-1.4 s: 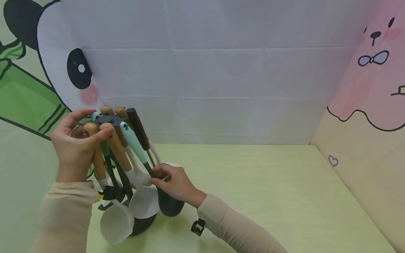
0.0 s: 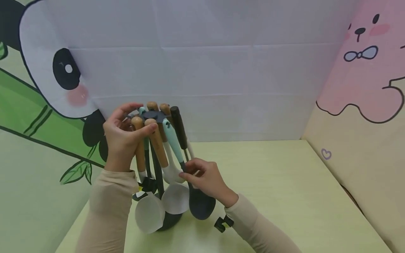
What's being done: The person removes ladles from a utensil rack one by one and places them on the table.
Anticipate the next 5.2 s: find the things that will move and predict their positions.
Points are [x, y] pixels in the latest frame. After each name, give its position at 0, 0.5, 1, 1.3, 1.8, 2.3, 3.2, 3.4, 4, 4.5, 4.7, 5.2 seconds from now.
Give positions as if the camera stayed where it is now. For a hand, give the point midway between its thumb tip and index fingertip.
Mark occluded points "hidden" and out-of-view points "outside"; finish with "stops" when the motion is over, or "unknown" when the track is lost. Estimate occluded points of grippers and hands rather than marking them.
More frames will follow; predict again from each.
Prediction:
black utensil rack with hanging white ladles: [158, 172] [173, 171] [190, 171] [200, 171] [205, 170] [203, 169] [198, 169] [198, 169] stops
dark ladle with mint handle: [184, 167] [200, 166] [218, 164] [228, 163] [233, 162] [231, 161] [226, 163] [226, 162] [224, 163] [227, 164] [230, 162] [236, 158]
steel ladle with black handle: [187, 155] [202, 154] [220, 153] [231, 154] [236, 153] [234, 153] [227, 153] [226, 154] [222, 151] [219, 157] stops
left hand: [143, 115] [164, 112] [184, 111] [196, 110] [202, 111] [200, 111] [192, 113] [191, 113] [186, 114] stops
right hand: [176, 173] [192, 171] [210, 167] [219, 166] [225, 165] [223, 165] [218, 167] [218, 167] [216, 167] [219, 167] [221, 166] [227, 162]

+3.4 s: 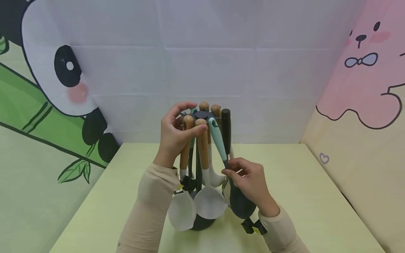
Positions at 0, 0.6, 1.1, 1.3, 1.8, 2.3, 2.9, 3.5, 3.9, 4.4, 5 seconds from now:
dark ladle with mint handle: [227, 164] [225, 165] [228, 166] [231, 164] [237, 160] [255, 159] [284, 162] [300, 162] [311, 164] [320, 169] [327, 173]
right hand: [219, 169] [217, 169] [220, 169] [222, 168] [228, 165] [245, 163] [272, 162] [291, 164] [302, 166] [311, 168] [318, 172]

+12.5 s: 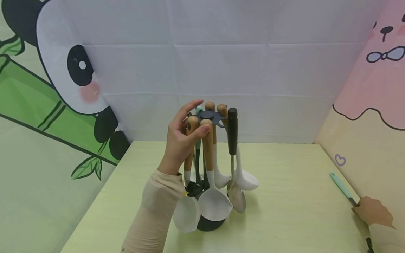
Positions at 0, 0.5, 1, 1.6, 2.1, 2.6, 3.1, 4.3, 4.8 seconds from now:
steel ladle with black handle: [232, 161] [232, 161] [232, 161] [232, 161] [234, 162] [233, 163] [233, 163] [237, 161] [239, 166]

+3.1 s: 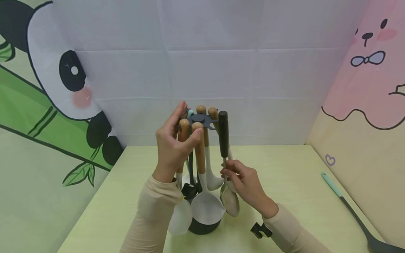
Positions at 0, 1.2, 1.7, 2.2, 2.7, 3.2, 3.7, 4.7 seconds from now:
steel ladle with black handle: [225, 164] [229, 162] [230, 167] [234, 173] [234, 175] [237, 177] [242, 178] [263, 174]
right hand: [218, 169] [221, 168] [223, 174] [226, 178] [227, 180] [230, 180] [235, 180] [255, 176]

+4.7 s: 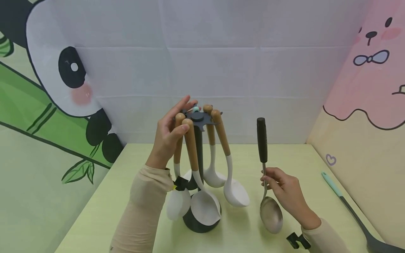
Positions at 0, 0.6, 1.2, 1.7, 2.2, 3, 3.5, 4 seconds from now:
steel ladle with black handle: [265, 174] [282, 170] [288, 171] [296, 170] [307, 173] [316, 177] [320, 181] [324, 185]
right hand: [256, 175] [273, 172] [281, 172] [288, 170] [298, 171] [308, 175] [312, 178] [316, 181]

